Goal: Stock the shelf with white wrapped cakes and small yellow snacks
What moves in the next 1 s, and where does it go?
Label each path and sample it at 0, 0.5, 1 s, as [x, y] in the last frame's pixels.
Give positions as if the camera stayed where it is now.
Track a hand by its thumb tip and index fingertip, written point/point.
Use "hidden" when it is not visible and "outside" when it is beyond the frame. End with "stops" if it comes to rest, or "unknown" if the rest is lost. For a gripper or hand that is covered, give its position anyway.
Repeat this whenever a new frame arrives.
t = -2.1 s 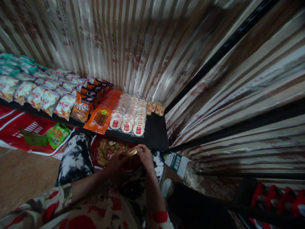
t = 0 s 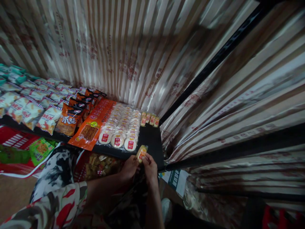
small yellow wrapped snack: [142, 153] [147, 149] [150, 146]
left hand: [141, 159]/[139, 161] [141, 158]/[144, 154] [146, 151]/[148, 152]
right hand: [142, 157]/[143, 153] [148, 153]/[149, 150] [150, 149]/[151, 146]

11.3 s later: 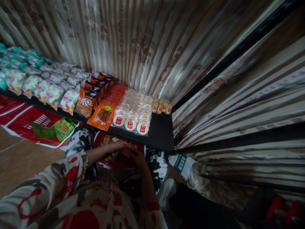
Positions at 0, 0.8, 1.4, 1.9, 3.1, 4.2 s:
small yellow wrapped snack: hidden [133, 149] [141, 148] [149, 146] [161, 133] [165, 124]
left hand: [126, 149]/[130, 150] [133, 149]/[133, 146] [141, 148]/[139, 147] unknown
right hand: [129, 153]/[128, 148] [133, 155]/[136, 155] [141, 155]/[143, 155] [149, 151]/[150, 153] [162, 138]/[162, 140] [166, 129]/[165, 130]

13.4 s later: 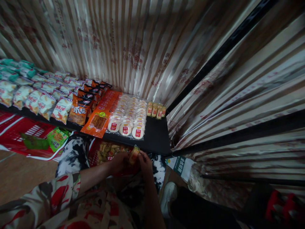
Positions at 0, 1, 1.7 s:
small yellow wrapped snack: [134, 155] [148, 147] [157, 141]
right hand: [139, 154]/[138, 151] [151, 147]/[151, 144] [159, 141]/[159, 140]

